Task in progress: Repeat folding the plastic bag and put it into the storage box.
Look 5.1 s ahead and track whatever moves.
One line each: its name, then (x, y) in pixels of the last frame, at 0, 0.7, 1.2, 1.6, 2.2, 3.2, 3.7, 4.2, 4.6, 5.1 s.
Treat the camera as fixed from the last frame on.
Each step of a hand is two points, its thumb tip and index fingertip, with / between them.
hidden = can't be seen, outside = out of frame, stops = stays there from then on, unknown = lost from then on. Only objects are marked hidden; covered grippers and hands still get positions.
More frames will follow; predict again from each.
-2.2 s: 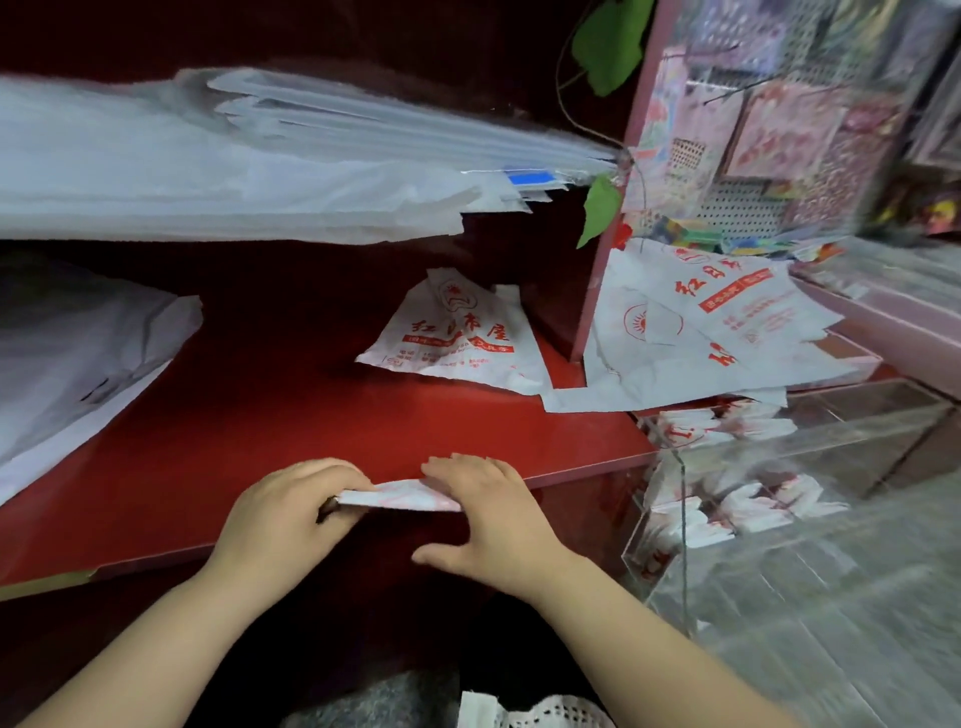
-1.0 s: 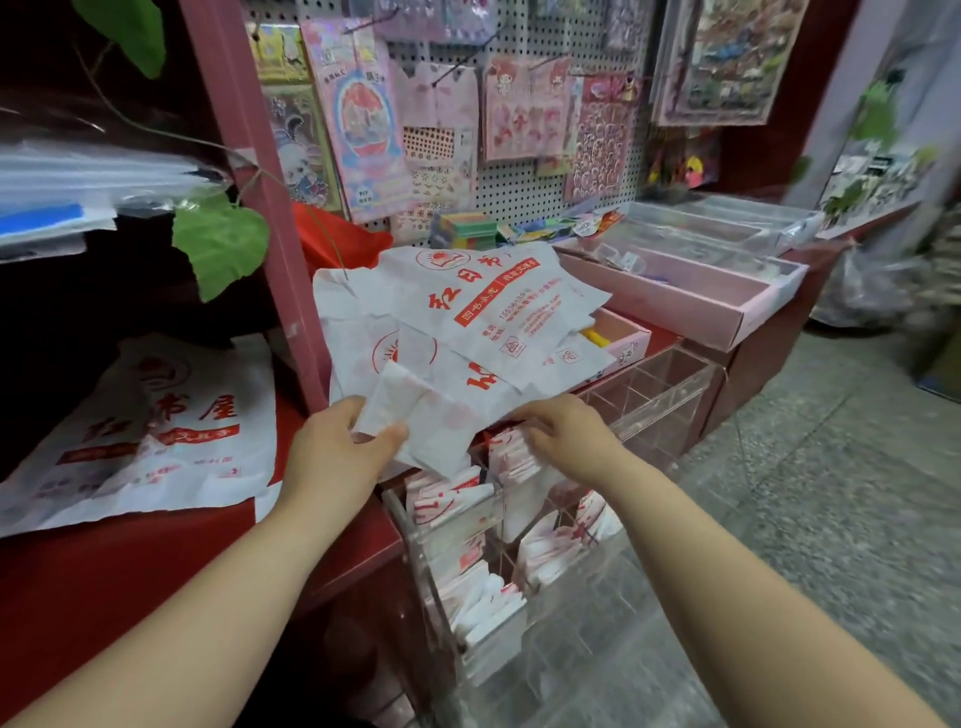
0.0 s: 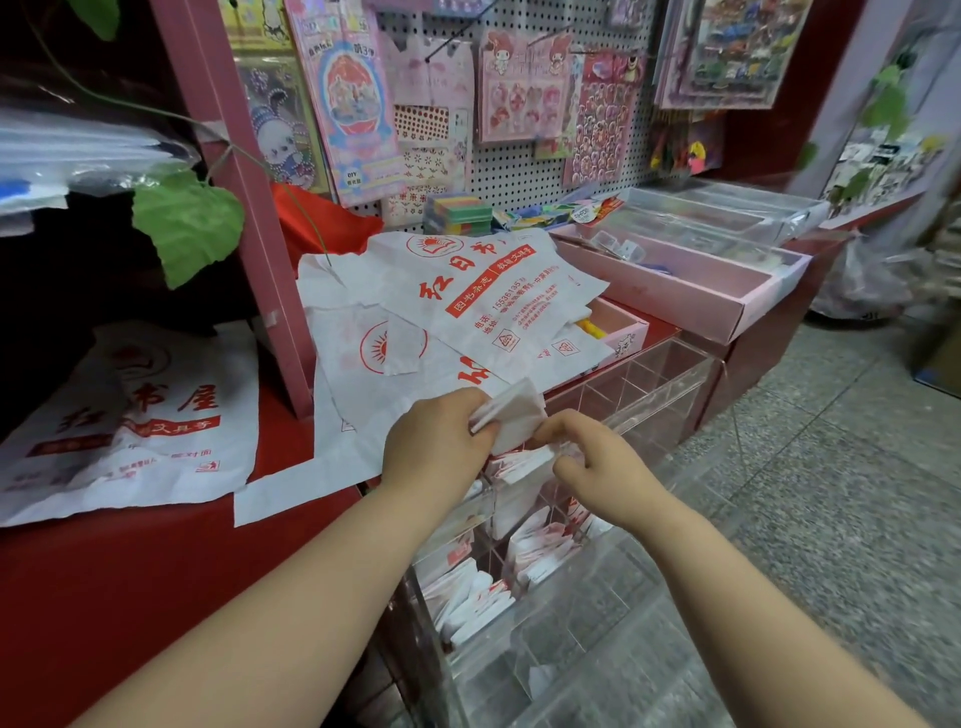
white plastic bag with red print: (138, 425) (138, 425) (138, 425) (138, 425) (135, 418) outside (76, 651) (39, 670) (42, 688) outside
left hand: (487, 406)/(489, 426) (495, 422)/(489, 410) (439, 442)/(449, 425) (221, 572)/(254, 565) outside outside outside outside outside outside
right hand: (552, 453)/(525, 435) (550, 452)/(537, 406) (500, 455)/(488, 424) (433, 474)/(436, 457) (127, 496)/(150, 493) outside (128, 585)/(174, 563) (85, 575)/(93, 563) (88, 559)/(59, 586) outside

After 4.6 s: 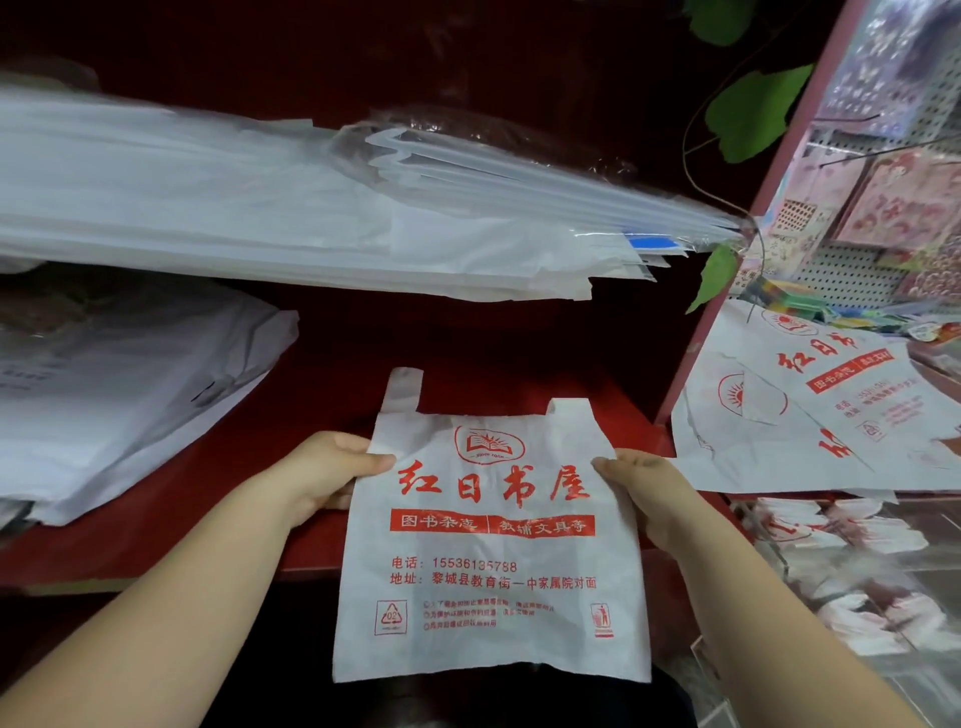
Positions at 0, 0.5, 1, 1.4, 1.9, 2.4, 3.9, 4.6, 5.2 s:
white plastic bag with red print: (491, 525) (511, 493) (502, 510) (493, 506) (481, 522) (475, 530) (460, 507) (469, 521) (461, 526)
left hand: (397, 463)/(404, 463) (369, 441)/(400, 452) (401, 429)/(403, 398) (383, 384)/(382, 413) (395, 408)/(398, 424) (392, 406)/(367, 438) (354, 401)/(369, 406) (386, 409)/(367, 378) (408, 443)/(408, 407)
right hand: (589, 462)/(580, 470) (645, 467)/(619, 447) (623, 480)/(622, 441) (627, 432)/(669, 482) (612, 428)/(629, 464) (542, 459)/(546, 427) (594, 432)/(583, 439) (586, 433)/(579, 444) (435, 452)/(459, 420)

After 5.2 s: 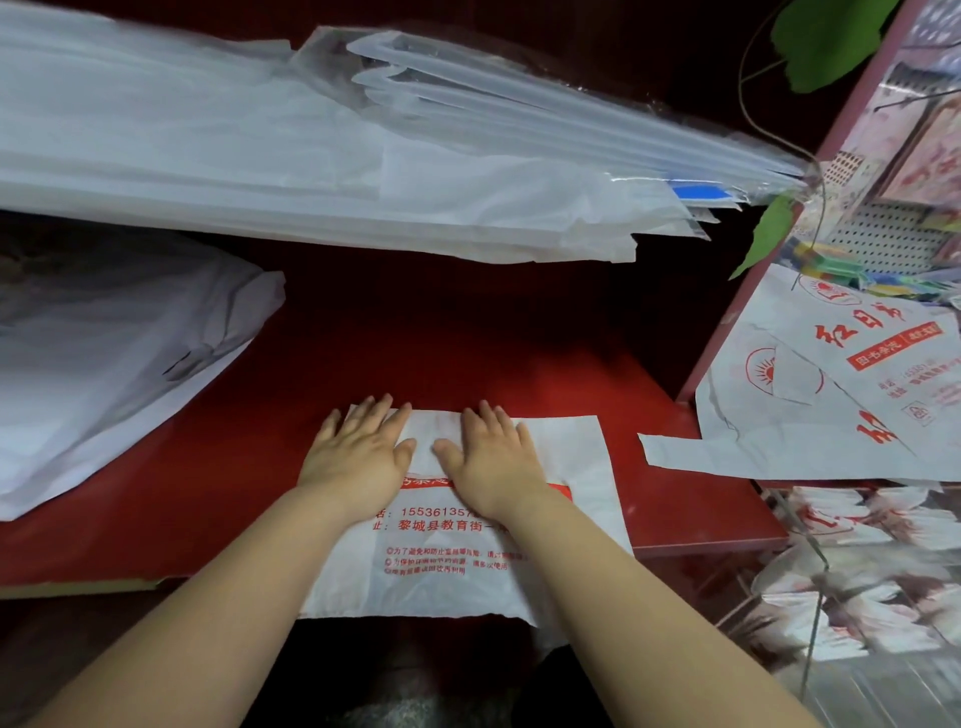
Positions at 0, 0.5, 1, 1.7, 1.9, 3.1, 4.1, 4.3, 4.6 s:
white plastic bag with red print: (466, 510) (475, 513) (462, 477) (459, 506) (458, 511) (475, 504) stops
left hand: (408, 425)/(407, 383) (412, 415)/(412, 378) (381, 574)/(377, 514) (352, 563)/(370, 531) (368, 586)/(367, 520) (329, 492)/(292, 549) (420, 473)/(419, 425) stops
right hand: (437, 435)/(464, 398) (556, 448)/(576, 429) (550, 440)/(566, 411) (619, 574)/(557, 528) (576, 575)/(563, 511) (621, 492)/(634, 538) (608, 484)/(637, 433) (521, 515)/(535, 462) (482, 487)/(495, 436)

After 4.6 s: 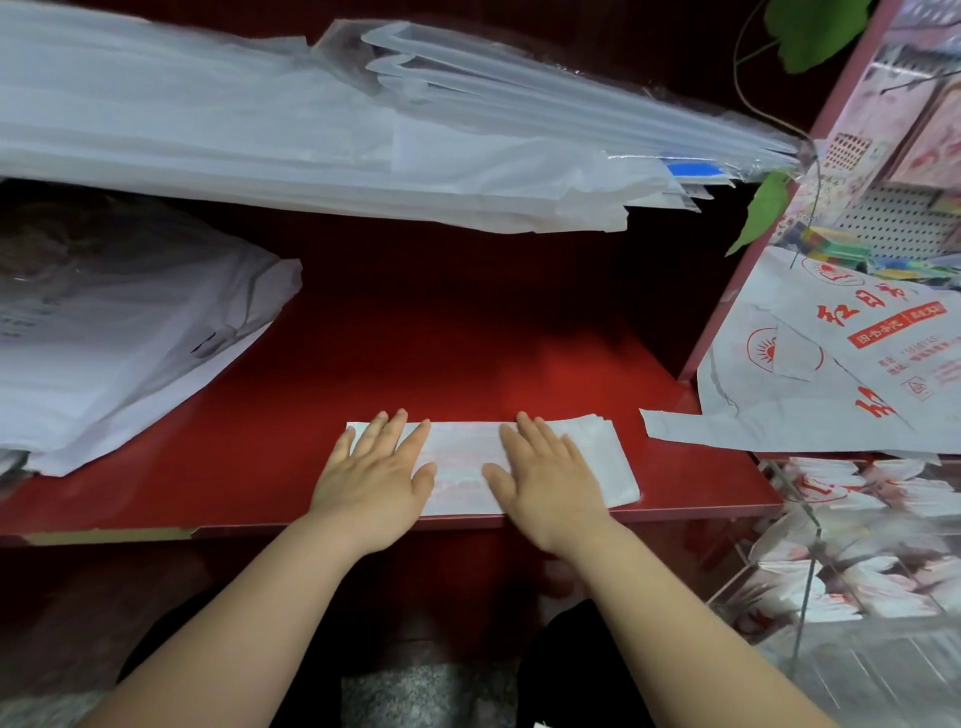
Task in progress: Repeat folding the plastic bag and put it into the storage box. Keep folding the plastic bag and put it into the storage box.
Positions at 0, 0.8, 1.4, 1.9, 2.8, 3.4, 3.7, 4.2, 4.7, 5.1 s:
white plastic bag with red print: (483, 465) (435, 482) (487, 472) (507, 458) (504, 442) (508, 481) (509, 455) (503, 467) stops
left hand: (430, 448)/(428, 399) (328, 540)/(369, 499) (425, 551)/(453, 535) (445, 521)/(475, 498) (462, 497)/(452, 433) (457, 557)/(489, 500) (479, 470)/(468, 443) (479, 495)/(496, 455) (477, 480)/(473, 438) (457, 461)/(462, 408)
right hand: (489, 454)/(501, 409) (521, 387)/(518, 358) (531, 522)/(501, 501) (542, 527)/(528, 500) (540, 478)/(545, 447) (537, 560)/(531, 491) (559, 488)/(550, 481) (544, 498)/(525, 477) (552, 494)/(538, 478) (542, 471)/(541, 447)

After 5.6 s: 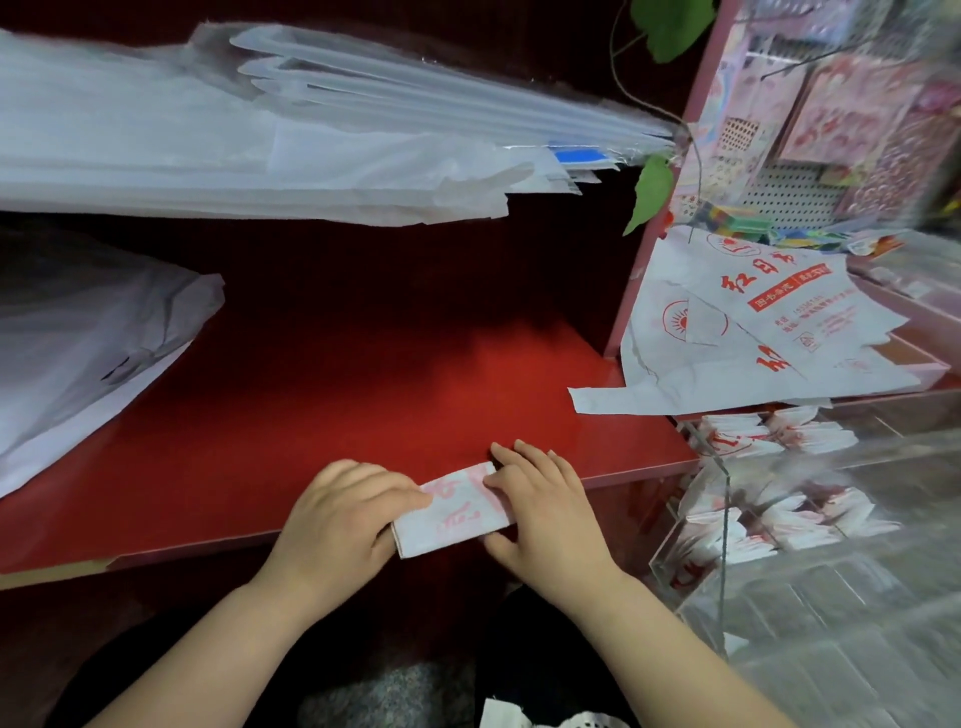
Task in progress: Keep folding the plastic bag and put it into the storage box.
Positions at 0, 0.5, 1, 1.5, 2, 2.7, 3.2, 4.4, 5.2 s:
white plastic bag with red print: (452, 510) (627, 488) (787, 393) (893, 411) (889, 450) hidden hidden hidden hidden
white plastic bag with red print: (791, 294) (791, 294) (791, 294) (791, 294) (791, 294) (791, 294) (794, 302) (688, 501) (443, 491)
left hand: (405, 523)/(430, 510) (580, 473)/(607, 488) (767, 385)/(748, 398) (880, 381)/(859, 392) (909, 444)/(893, 396) (656, 447)/(610, 394) (640, 435)/(606, 387) (609, 414)/(611, 404) (355, 448)/(351, 447)
right hand: (476, 531)/(480, 505) (648, 507)/(644, 515) (925, 451)/(925, 416) (922, 449)/(916, 408) (933, 459)/(912, 411) (813, 373)/(830, 339) (824, 363)/(810, 361) (597, 496)/(585, 491) (557, 456)/(591, 447)

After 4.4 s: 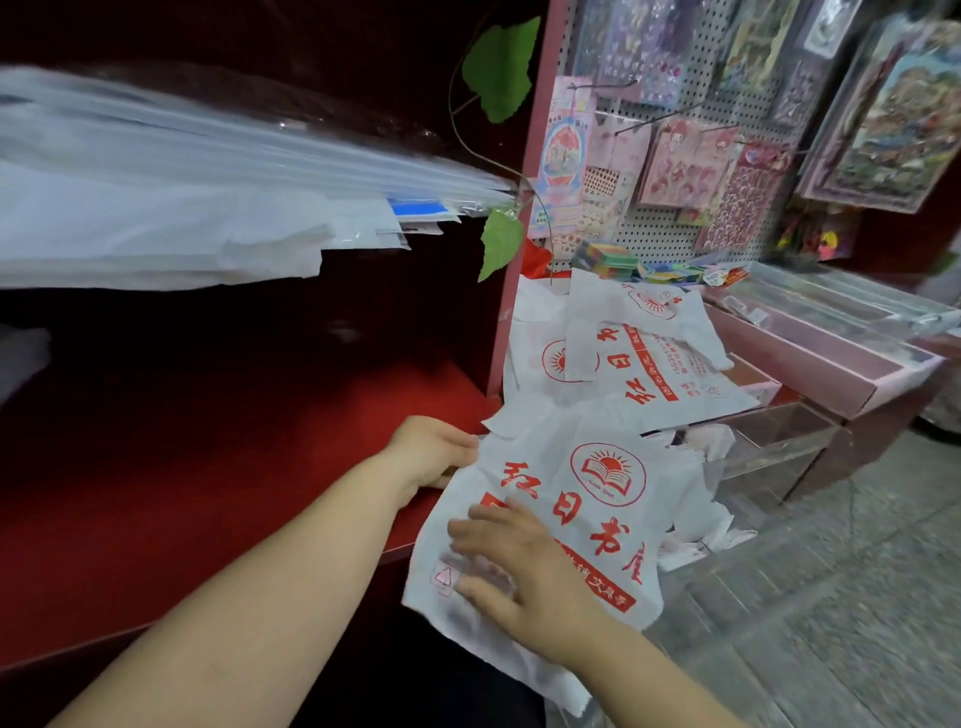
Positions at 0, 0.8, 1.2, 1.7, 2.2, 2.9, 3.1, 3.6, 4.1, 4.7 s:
white plastic bag with red print: (559, 537) (308, 560) (305, 586) (323, 594) (324, 546) (323, 524) (325, 510) (313, 496) (343, 533) (332, 511)
left hand: (474, 459)/(479, 448) (176, 532)/(172, 532) (164, 537)/(153, 550) (181, 518)/(184, 541) (134, 480)/(158, 464) (61, 452)/(66, 479) (48, 434)/(56, 389) (52, 398)/(62, 429) (157, 487)/(154, 462) (175, 402)/(172, 430)
right hand: (446, 555)/(446, 545) (423, 509)/(461, 494) (453, 516)/(475, 545) (448, 524)/(444, 559) (447, 485)/(425, 488) (431, 496)/(443, 498) (486, 466)/(454, 475) (447, 427)/(436, 432) (449, 401)/(476, 446) (395, 369)/(414, 406)

